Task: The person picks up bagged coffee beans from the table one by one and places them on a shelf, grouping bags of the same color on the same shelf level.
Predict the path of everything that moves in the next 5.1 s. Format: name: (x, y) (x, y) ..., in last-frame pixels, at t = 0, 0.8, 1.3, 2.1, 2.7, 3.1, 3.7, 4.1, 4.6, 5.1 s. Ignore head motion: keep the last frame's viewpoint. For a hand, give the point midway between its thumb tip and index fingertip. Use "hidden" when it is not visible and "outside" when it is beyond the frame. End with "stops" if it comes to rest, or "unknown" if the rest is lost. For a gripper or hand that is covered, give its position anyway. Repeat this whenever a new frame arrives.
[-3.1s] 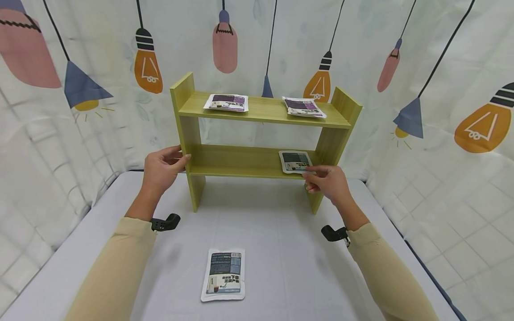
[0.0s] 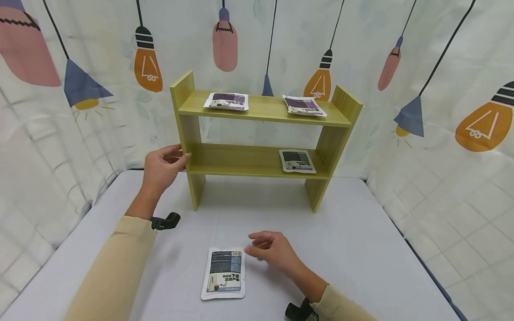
right hand: (238, 248) (227, 260) (220, 265) (216, 267) (218, 269) (217, 269) (215, 271) stops

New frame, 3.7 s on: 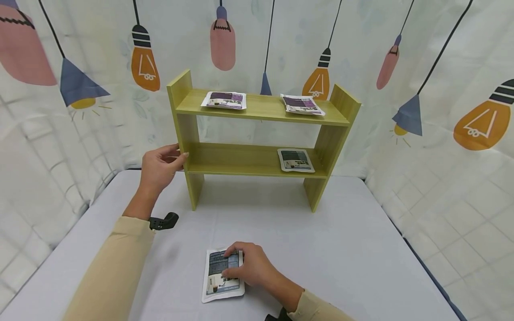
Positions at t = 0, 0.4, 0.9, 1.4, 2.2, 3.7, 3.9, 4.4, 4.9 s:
white coffee bag with dark blue label: (224, 274) (224, 274) (224, 273) (223, 273) (221, 266) (220, 242) (220, 240) (219, 232) (217, 224)
right hand: (213, 271) (212, 271) (211, 270) (209, 271) (208, 263) (211, 241) (212, 238) (211, 231) (210, 223)

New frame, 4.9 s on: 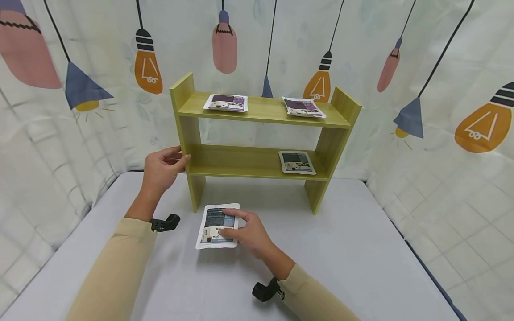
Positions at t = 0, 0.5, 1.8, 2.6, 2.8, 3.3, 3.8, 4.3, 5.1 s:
white coffee bag with dark blue label: (218, 226) (219, 220) (219, 204) (219, 195) (221, 191) (221, 185) (220, 182) (218, 181) (219, 176)
right hand: (211, 224) (211, 218) (212, 205) (213, 194) (215, 191) (215, 185) (214, 184) (212, 186) (215, 182)

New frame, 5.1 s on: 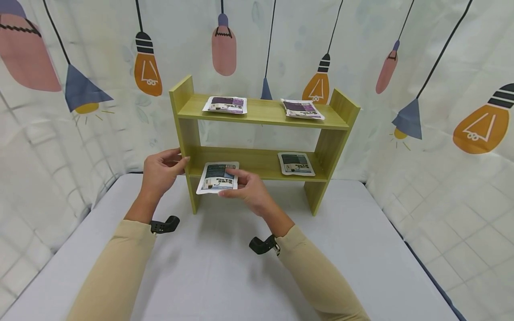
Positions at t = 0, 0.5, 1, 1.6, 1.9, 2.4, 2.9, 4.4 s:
white coffee bag with dark blue label: (218, 177) (220, 173) (219, 171) (219, 168) (219, 166) (220, 164) stops
right hand: (214, 183) (214, 180) (214, 179) (213, 178) (213, 176) (213, 174) stops

